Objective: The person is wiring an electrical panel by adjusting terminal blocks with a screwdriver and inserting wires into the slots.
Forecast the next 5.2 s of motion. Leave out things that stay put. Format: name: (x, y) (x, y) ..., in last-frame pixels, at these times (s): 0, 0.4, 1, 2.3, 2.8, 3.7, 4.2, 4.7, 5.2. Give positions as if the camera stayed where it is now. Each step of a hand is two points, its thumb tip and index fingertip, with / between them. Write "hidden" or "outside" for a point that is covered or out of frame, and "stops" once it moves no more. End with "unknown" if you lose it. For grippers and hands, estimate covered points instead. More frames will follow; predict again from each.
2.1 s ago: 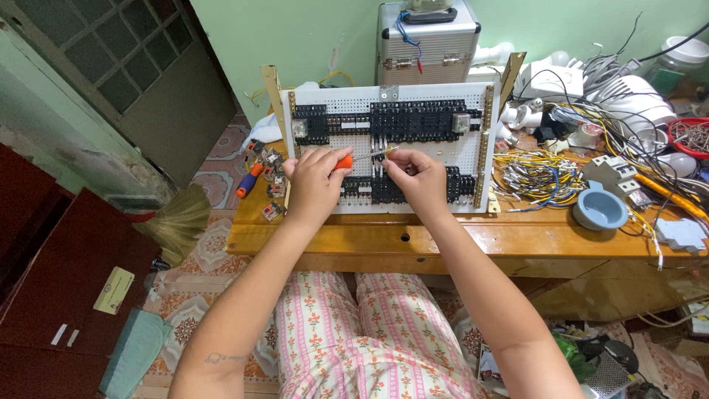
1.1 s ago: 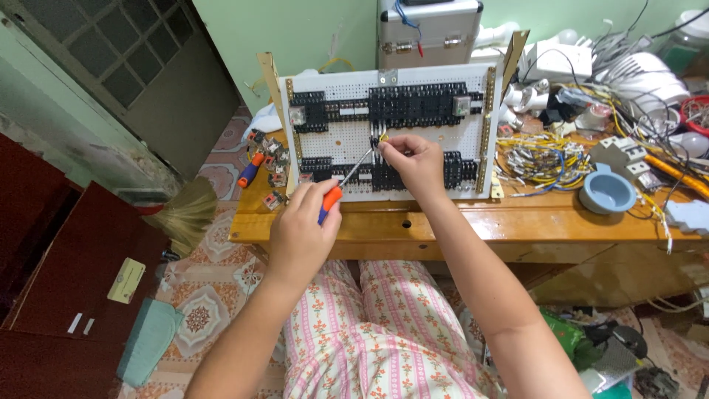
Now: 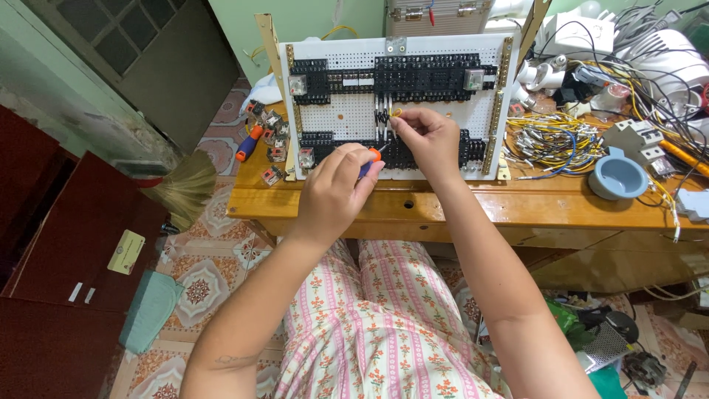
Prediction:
orange and blue screwdriver: (373, 156) (390, 157) (388, 156) (388, 163) (390, 157) (384, 157) (384, 159) (393, 159) (389, 165)
left hand: (381, 164)/(376, 155) (397, 170)/(401, 166) (392, 172)/(400, 170) (405, 182)/(398, 162) (406, 179)/(417, 143) (399, 171)/(394, 153) (396, 179)/(401, 146) (392, 172)/(396, 133) (402, 174)/(399, 133)

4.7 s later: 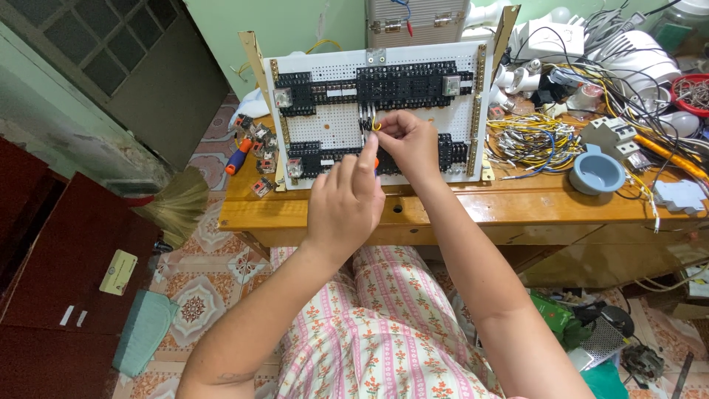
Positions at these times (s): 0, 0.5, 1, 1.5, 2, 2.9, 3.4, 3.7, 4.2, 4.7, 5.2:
orange and blue screwdriver: (376, 164) (372, 170) (372, 177) (370, 177) (371, 177) (333, 128) (323, 122) (326, 128) (331, 126) (326, 128) (326, 129)
short yellow wire: (377, 125) (376, 125) (376, 124) (378, 121) (379, 123) (382, 101) (377, 113) (373, 124) (380, 119) (376, 119) (374, 121)
left hand: (376, 177)/(377, 139) (385, 179)/(380, 139) (382, 183)/(374, 154) (380, 184)/(375, 154) (379, 184)/(375, 156) (313, 132)/(307, 127) (293, 119)/(287, 118) (301, 123)/(295, 122) (303, 122)/(298, 121) (300, 124)/(294, 123) (302, 126)/(292, 123)
right hand: (373, 134)/(377, 126) (371, 133)/(375, 126) (373, 135)/(376, 127) (376, 131)/(375, 123) (374, 132)/(375, 123) (390, 92)/(384, 92) (377, 116)/(377, 117) (370, 140)/(371, 136) (377, 129)/(376, 126) (377, 131)/(376, 125) (373, 136)/(372, 131)

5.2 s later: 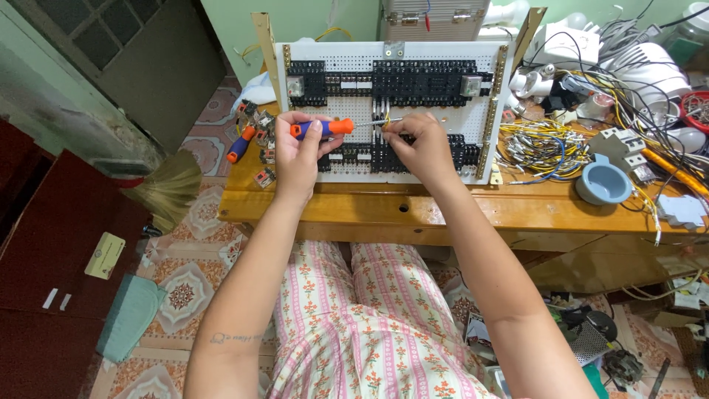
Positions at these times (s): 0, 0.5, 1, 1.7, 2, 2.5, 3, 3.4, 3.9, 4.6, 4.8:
orange and blue screwdriver: (340, 126) (322, 146) (370, 162) (385, 166) (379, 165) (381, 162) (380, 161) (382, 164) (385, 163) (398, 173) (400, 179)
left hand: (316, 121)/(305, 118) (302, 143)/(284, 138) (373, 174)/(364, 172) (390, 187)/(395, 180) (379, 188)/(382, 180) (382, 183)/(384, 179) (383, 180)/(394, 167) (384, 182)/(388, 175) (391, 182)/(406, 157) (405, 203)/(419, 187) (406, 200)/(429, 183)

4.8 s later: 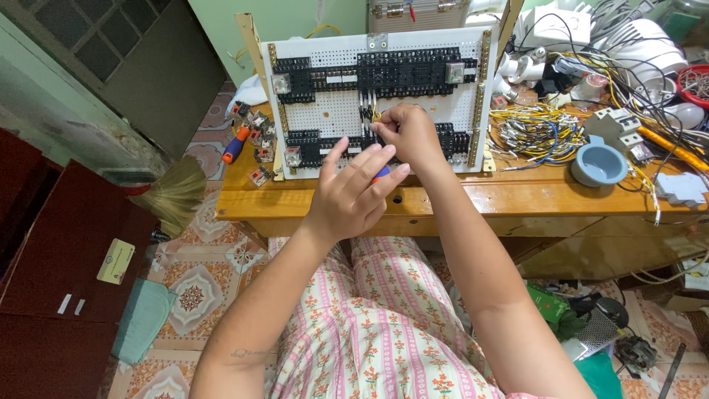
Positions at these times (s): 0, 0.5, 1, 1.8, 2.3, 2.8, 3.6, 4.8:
orange and blue screwdriver: (381, 166) (372, 153) (373, 154) hidden hidden hidden (368, 154) (326, 270)
left hand: (389, 187)/(410, 169) (384, 182)/(387, 156) (379, 175)/(391, 155) (380, 181)/(402, 159) (367, 176)/(385, 148) (374, 182)/(391, 161) (376, 177)/(381, 159) (300, 265)/(305, 253)

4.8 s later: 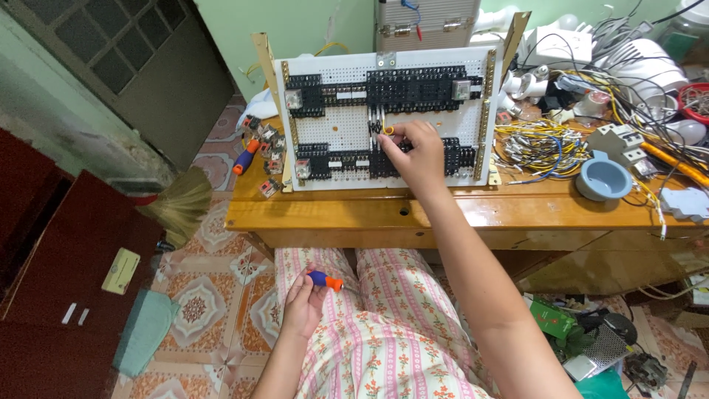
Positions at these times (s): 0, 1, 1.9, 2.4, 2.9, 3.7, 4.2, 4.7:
orange and blue screwdriver: (333, 283) (325, 269) (332, 270) (333, 270) (335, 270) (323, 293) (360, 269) (371, 294)
short black wire with white ends: hidden hidden hidden (521, 147) (524, 174) (436, 218) (387, 259) (384, 259)
left hand: (308, 278)/(313, 265) (302, 268)/(311, 265) (317, 276)/(315, 264) (317, 276)/(315, 265) (318, 275)/(317, 263) (309, 270)/(306, 265) (383, 262)/(384, 264) (386, 259)/(389, 273)
right hand: (379, 136)/(387, 139) (375, 137)/(375, 129) (516, 156)/(512, 169) (521, 148)/(519, 155) (533, 164)/(529, 167) (439, 230)/(434, 235) (400, 266)/(397, 262) (396, 272)/(395, 268)

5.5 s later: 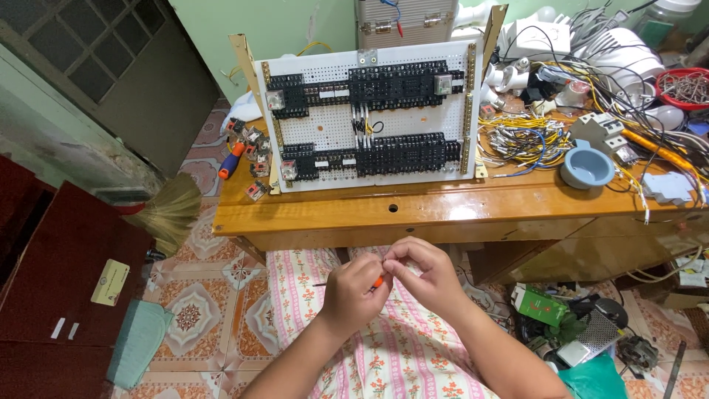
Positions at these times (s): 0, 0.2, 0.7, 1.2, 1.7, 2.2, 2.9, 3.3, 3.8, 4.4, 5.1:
orange and blue screwdriver: (374, 285) (375, 284) (373, 285) (352, 246) (347, 115) (359, 109) hidden hidden (369, 109) (379, 120) (371, 116)
short black wire with white ends: (383, 262) (387, 264) (395, 268) (414, 225) (384, 128) (382, 140) (384, 134) (382, 131) (379, 144) hidden hidden
left hand: (384, 271)/(379, 279) (395, 272)/(383, 281) (399, 280)/(395, 274) (360, 264)/(362, 218) (349, 128)/(332, 116) (364, 116)/(355, 98) (378, 121)/(381, 86) (374, 118)/(371, 83) (369, 121)/(364, 57) (393, 122)/(386, 69) (379, 119)/(371, 65)
right hand: (386, 263)/(387, 263) (390, 263)/(390, 265) (395, 256)/(392, 255) (416, 196)/(410, 205) (385, 107)/(380, 105) (383, 114)/(376, 117) (386, 116)/(377, 118) (381, 122)/(376, 111) (379, 126)/(377, 124) (384, 126)/(376, 125) (374, 122)/(374, 129)

